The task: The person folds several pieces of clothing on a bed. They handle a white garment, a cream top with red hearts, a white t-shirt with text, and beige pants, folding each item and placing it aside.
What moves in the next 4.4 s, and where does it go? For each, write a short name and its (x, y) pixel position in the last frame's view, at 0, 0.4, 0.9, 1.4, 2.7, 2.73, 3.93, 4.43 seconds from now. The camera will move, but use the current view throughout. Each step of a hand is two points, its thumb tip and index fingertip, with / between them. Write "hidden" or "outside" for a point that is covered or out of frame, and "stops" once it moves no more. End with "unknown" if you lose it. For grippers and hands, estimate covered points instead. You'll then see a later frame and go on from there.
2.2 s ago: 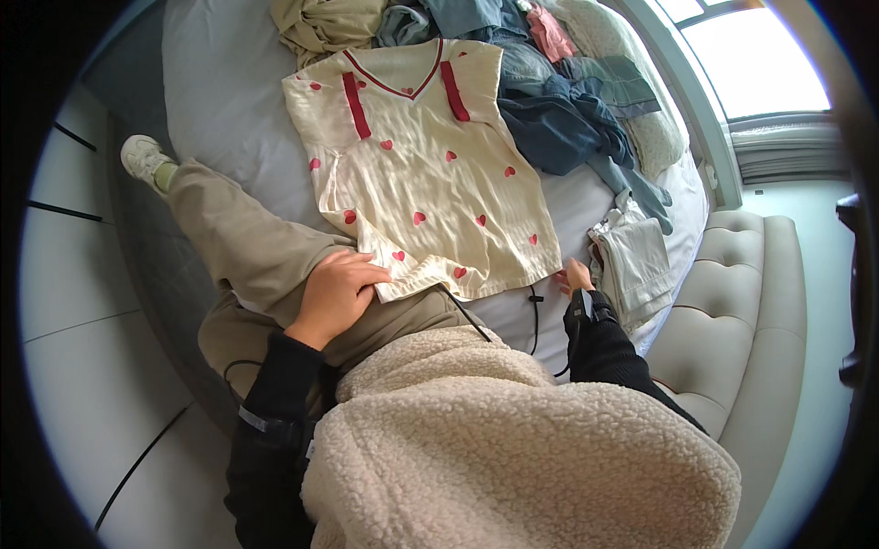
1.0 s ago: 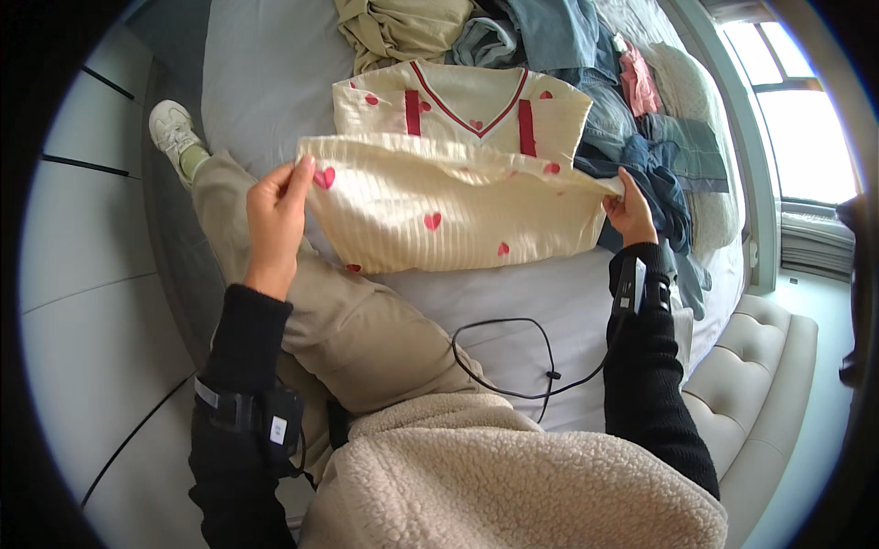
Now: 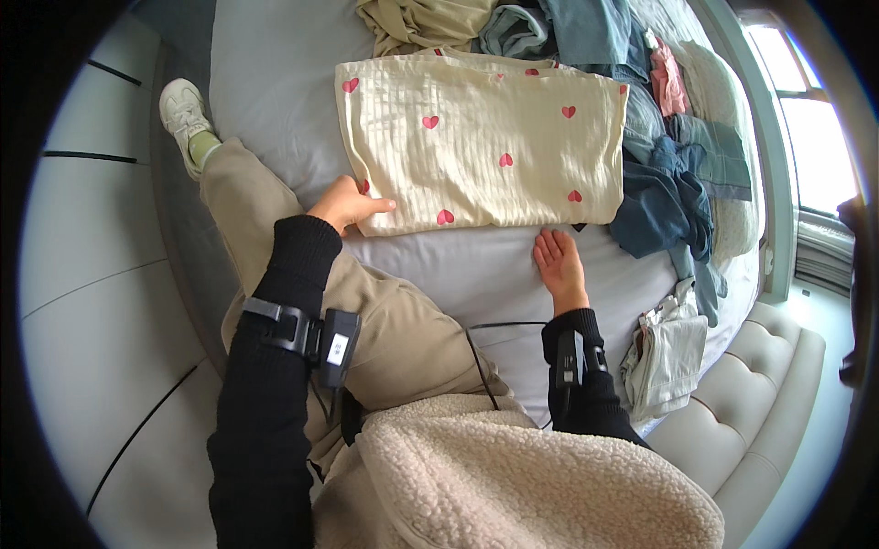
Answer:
cream top with red hearts: (481, 143) (483, 141) (486, 142) (449, 136) (416, 135) (410, 136) (428, 106) (414, 113)
left hand: (396, 204)/(365, 191) (378, 210)/(356, 193) (500, 225)/(504, 190) (480, 270)/(495, 226) (387, 214)/(374, 216) (388, 209)/(376, 209) (383, 210)/(386, 207) (390, 220)/(381, 225)
right hand: (566, 230)/(552, 227) (581, 203)/(561, 206) (609, 203)/(599, 201) (500, 138)/(508, 128) (441, 138)/(452, 122) (418, 126)/(430, 111) (380, 91)/(403, 92) (338, 113)/(347, 102)

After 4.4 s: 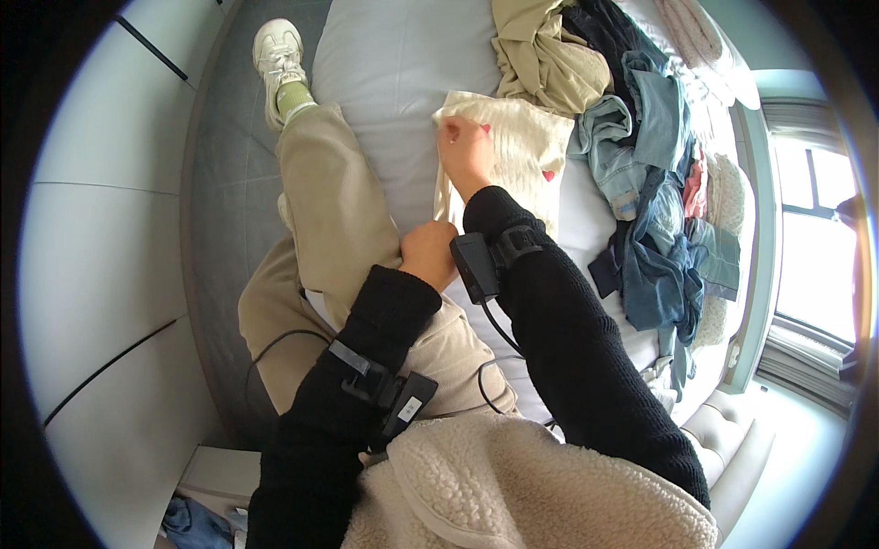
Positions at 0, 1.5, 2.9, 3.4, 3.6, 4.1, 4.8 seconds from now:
cream top with red hearts: (511, 158) (507, 245) (489, 242) (500, 244) (504, 243) (505, 240) (512, 246)
left hand: (458, 245)/(445, 246) (478, 306)/(458, 306) (481, 207)/(490, 176) (458, 278)/(457, 271) (459, 277)/(458, 268) (463, 272)/(465, 263) (465, 274)/(467, 262)
right hand: (440, 127)/(449, 120) (561, 305)/(555, 301) (508, 206)/(511, 176) (504, 250)/(521, 216) (504, 318)/(504, 291) (552, 296)/(543, 300) (509, 313)/(491, 315)

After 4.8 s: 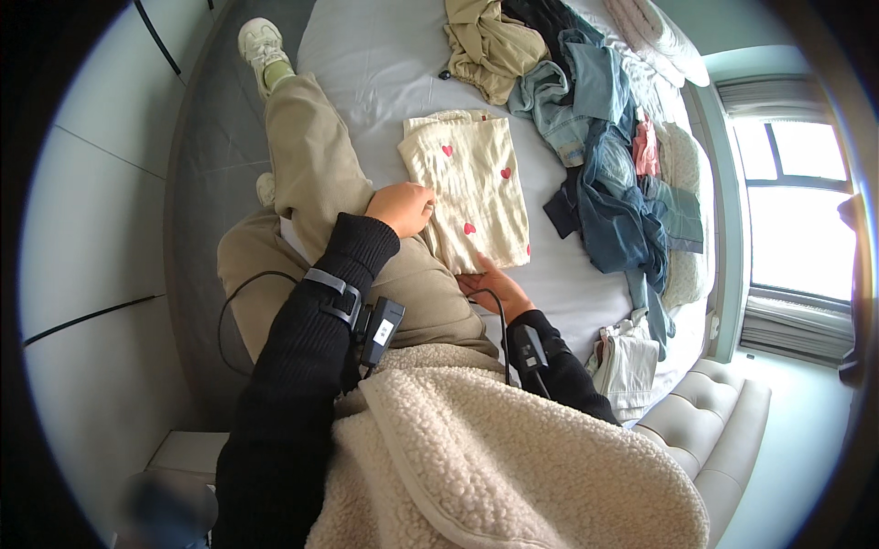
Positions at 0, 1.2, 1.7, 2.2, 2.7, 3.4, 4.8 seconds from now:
cream top with red hearts: (470, 189) (468, 175) (473, 174) (470, 173) (466, 170) (539, 152) (473, 207)
left hand: (428, 210)/(430, 202) (457, 217)/(453, 213) (451, 220)/(468, 210) (446, 227)/(461, 217) (446, 207)/(463, 193) (522, 57)/(523, 55) (426, 240)/(428, 236)
right hand: (475, 259)/(458, 264) (450, 225)/(447, 230) (465, 233)/(455, 235) (471, 248)/(471, 243) (501, 244)/(518, 238) (652, 136)/(647, 118) (500, 279)/(502, 283)

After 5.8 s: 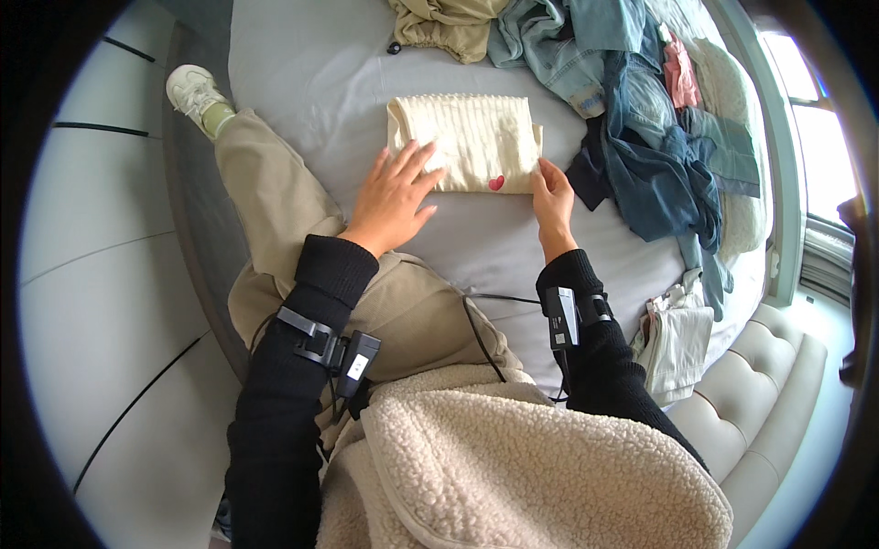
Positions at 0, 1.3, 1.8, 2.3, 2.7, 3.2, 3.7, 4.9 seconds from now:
cream top with red hearts: (464, 143) (486, 197) (484, 203) (480, 205) (480, 206) (480, 203) (466, 192) (462, 188)
left hand: (425, 201)/(440, 159) (405, 202)/(395, 183) (446, 198)/(423, 177) (425, 204)/(416, 196) (427, 204)/(419, 192) (437, 206)/(429, 190) (406, 179)/(384, 157) (453, 258)/(474, 227)
right hand: (534, 169)/(540, 159) (538, 222)/(517, 228) (539, 224)/(515, 232) (539, 221)/(515, 227) (538, 221)/(515, 229) (540, 221)/(515, 230) (544, 221)/(513, 244) (546, 220)/(514, 244)

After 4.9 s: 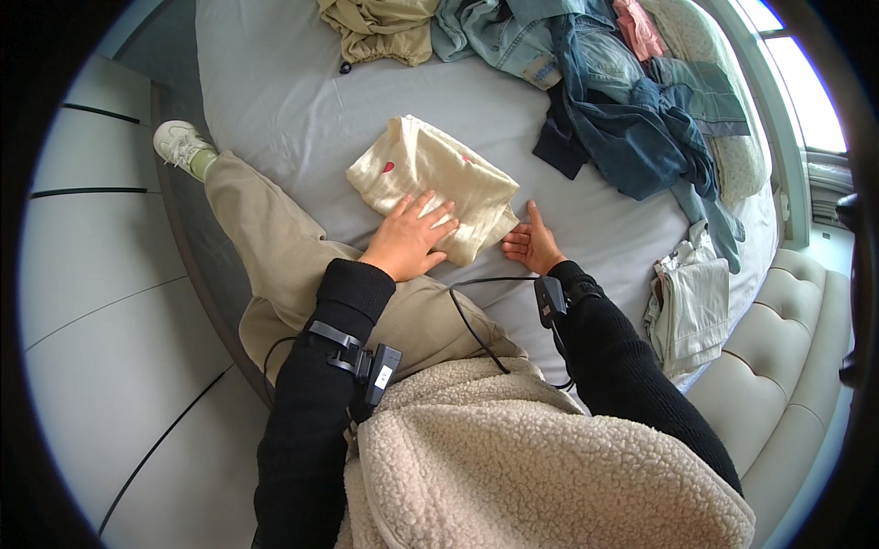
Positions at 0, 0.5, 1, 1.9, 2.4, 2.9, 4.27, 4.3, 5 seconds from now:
cream top with red hearts: (437, 184) (437, 185) (435, 185) (431, 185) (428, 182) (513, 211) (752, 290) (747, 290) (706, 300)
left hand: (442, 253)/(456, 218) (438, 257)/(473, 235) (446, 241)/(465, 226) (434, 223)/(452, 208) (425, 220)/(447, 202) (404, 205)/(414, 195) (394, 213)/(397, 207) (394, 213)/(398, 207) (413, 205)/(416, 201)
right hand: (533, 201)/(506, 231) (533, 201)/(507, 231) (532, 201)/(506, 231) (532, 201)/(503, 229) (461, 203)/(454, 201) (528, 207)/(523, 196) (750, 313)/(754, 310) (742, 317)/(746, 316) (488, 123)/(485, 106)

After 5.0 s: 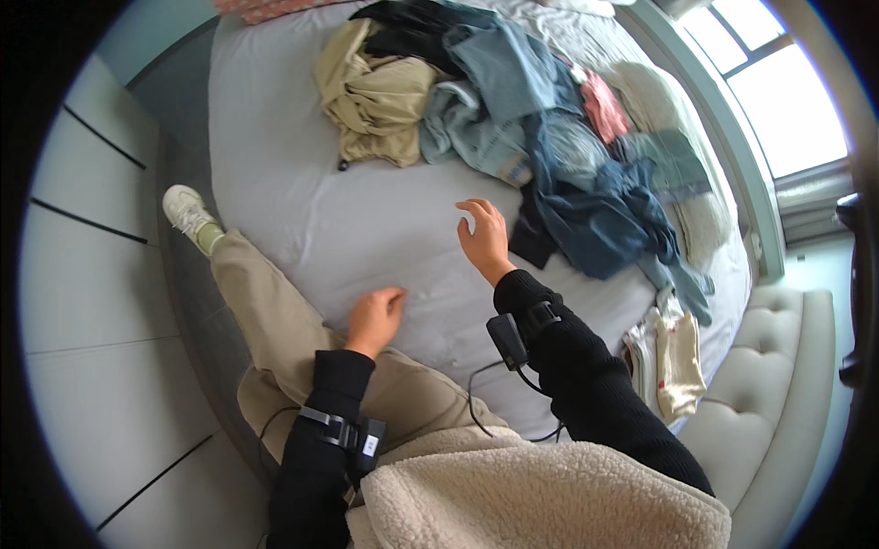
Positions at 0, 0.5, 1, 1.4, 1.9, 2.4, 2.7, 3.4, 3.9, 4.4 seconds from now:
beige pants: (374, 99) (370, 96) (357, 138) (350, 191) (348, 186) (349, 190) (340, 191) (440, 224) (532, 100) (484, 108)
white garment: hidden hidden hidden hidden hidden hidden hidden (309, 222) (418, 294) (439, 279)
left hand: (402, 297)/(404, 293) (418, 273)/(431, 275) (357, 241)/(367, 246) (422, 308)/(419, 282) (419, 329)/(427, 312) (395, 277)/(396, 270) (372, 268)/(381, 266) (314, 266)/(331, 262) (434, 343)/(436, 315) (363, 289)/(365, 280)
right hand: (468, 221)/(465, 206) (402, 167)/(408, 136) (403, 286)/(403, 287) (426, 369)/(422, 376) (342, 219)/(343, 217) (352, 172)/(363, 156) (345, 179)/(345, 183) (434, 281)/(448, 239) (662, 114)/(671, 112) (499, 240)/(504, 248)

